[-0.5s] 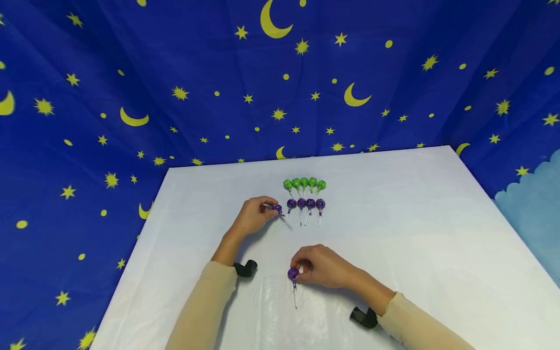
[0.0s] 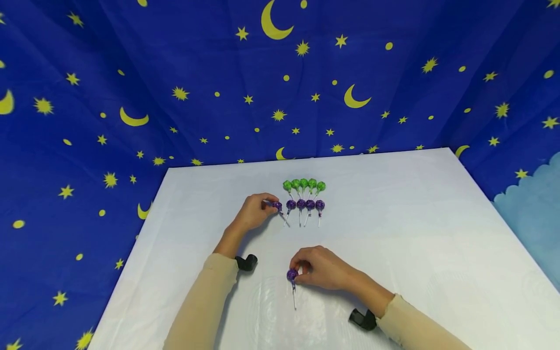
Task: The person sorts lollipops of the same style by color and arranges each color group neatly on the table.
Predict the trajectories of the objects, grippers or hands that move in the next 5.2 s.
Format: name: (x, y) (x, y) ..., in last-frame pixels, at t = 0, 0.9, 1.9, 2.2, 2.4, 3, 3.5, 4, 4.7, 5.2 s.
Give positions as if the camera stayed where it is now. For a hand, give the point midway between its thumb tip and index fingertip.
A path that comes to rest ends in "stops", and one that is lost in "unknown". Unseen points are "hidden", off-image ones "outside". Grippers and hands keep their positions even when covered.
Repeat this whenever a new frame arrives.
purple lollipop: (292, 278) (291, 277) (291, 277) (291, 277) (292, 277) (296, 271) (310, 247) (319, 235) (328, 217) (327, 208)

